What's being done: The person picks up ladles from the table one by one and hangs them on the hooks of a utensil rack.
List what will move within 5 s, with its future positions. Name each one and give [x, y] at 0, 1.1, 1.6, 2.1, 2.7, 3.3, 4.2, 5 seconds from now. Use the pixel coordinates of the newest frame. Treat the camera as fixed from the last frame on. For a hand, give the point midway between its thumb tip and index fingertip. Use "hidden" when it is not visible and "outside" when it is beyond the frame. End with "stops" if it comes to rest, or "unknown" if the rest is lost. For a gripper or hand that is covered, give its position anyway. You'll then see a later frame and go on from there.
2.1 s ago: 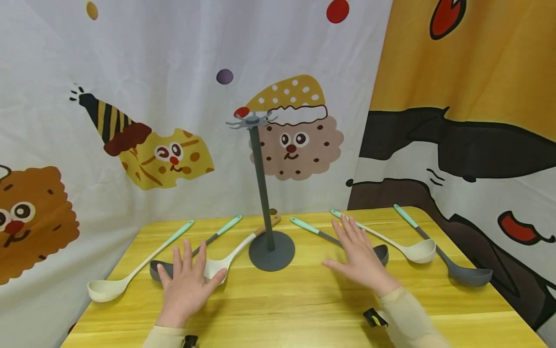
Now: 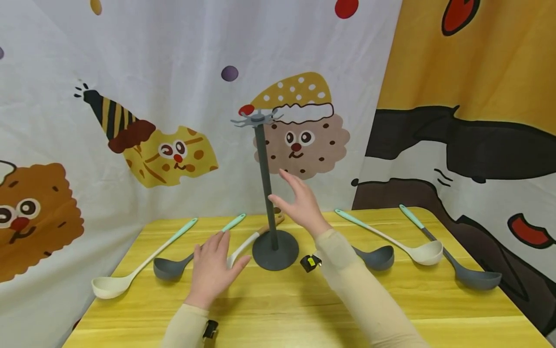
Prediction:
gray utensil rack: [268, 200] [268, 200] [271, 200] [276, 201] [291, 204] [303, 206] stops
left hand: [240, 245] [254, 238] [256, 238] [255, 234] [259, 231] [263, 230] [265, 231] [258, 239]
right hand: [276, 184] [261, 160] [264, 166] [269, 168] [285, 171] [298, 173] stops

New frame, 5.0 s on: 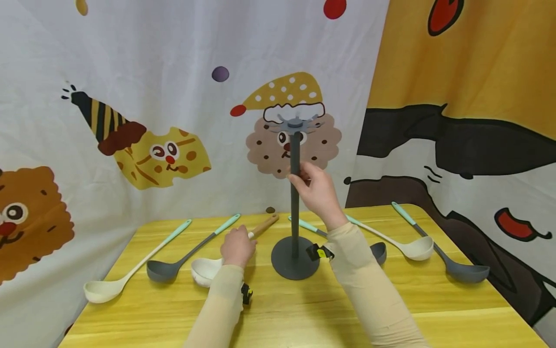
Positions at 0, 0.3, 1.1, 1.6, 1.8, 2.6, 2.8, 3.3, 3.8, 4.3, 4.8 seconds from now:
white ladle with wooden handle: [250, 235] [244, 241] [243, 242] [243, 242] [242, 239] [244, 225] [244, 223] [241, 215] [244, 206] [248, 196] [253, 188]
left hand: [252, 239] [250, 240] [245, 247] [245, 246] [245, 243] [246, 233] [245, 229] [245, 221] [251, 211] [255, 201] [261, 193]

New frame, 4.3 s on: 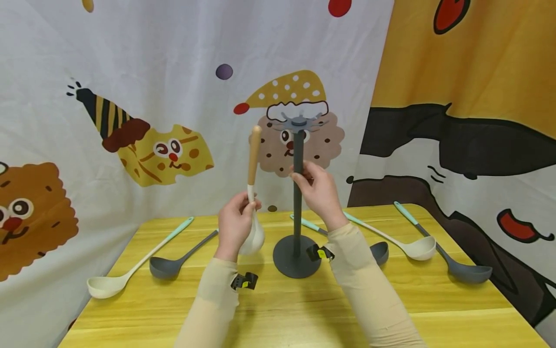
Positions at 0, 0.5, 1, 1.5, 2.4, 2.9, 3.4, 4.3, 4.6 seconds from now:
white ladle with wooden handle: [251, 193] [256, 186] [262, 183] [271, 184] stops
left hand: [257, 199] [263, 192] [270, 189] [278, 190] [275, 189] [269, 195] [264, 206] [257, 216] [250, 218]

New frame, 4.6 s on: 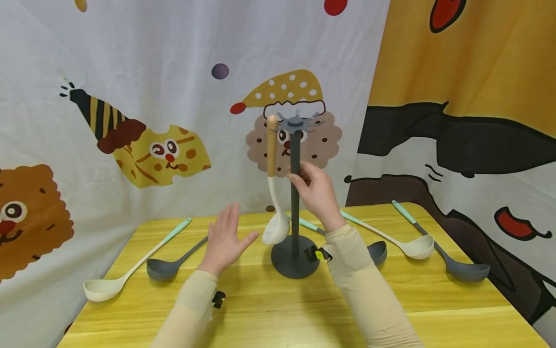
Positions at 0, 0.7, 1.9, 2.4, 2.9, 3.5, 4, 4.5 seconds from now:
gray ladle with mint handle: [193, 249] [193, 249] [193, 249] [193, 249] [199, 245] [199, 248] [201, 248] [208, 240]
left hand: [248, 218] [234, 220] [218, 227] [208, 240] [201, 246] [198, 249] [200, 250] [208, 242]

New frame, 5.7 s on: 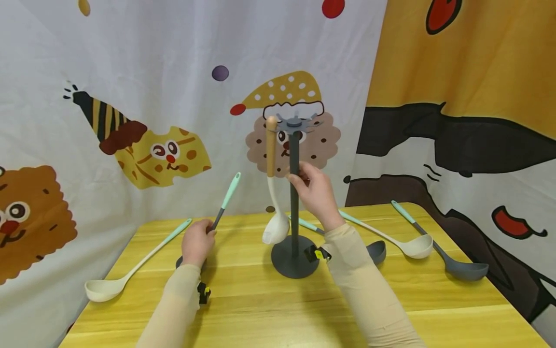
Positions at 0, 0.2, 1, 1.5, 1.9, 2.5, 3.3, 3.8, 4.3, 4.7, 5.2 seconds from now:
gray ladle with mint handle: [215, 223] [216, 222] [222, 208] [229, 204] [237, 200] [251, 200] [266, 201] [270, 200] [275, 202] stops
left hand: [215, 229] [216, 228] [225, 216] [235, 212] [245, 211] [258, 212] [273, 213] [276, 213] [282, 215] stops

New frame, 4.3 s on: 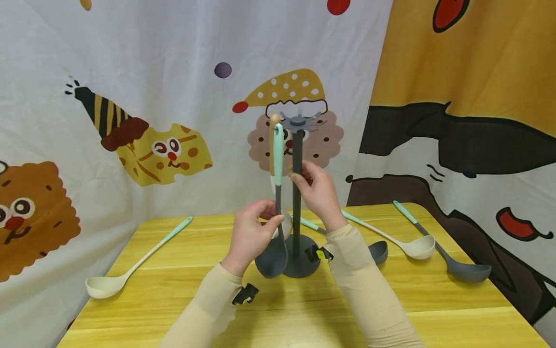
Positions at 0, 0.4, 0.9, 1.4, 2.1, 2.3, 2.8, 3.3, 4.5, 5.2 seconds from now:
left hand: [284, 215] [285, 215] [284, 213] [274, 212] [258, 217] [253, 218] [243, 218] [233, 218] [210, 226] [193, 229]

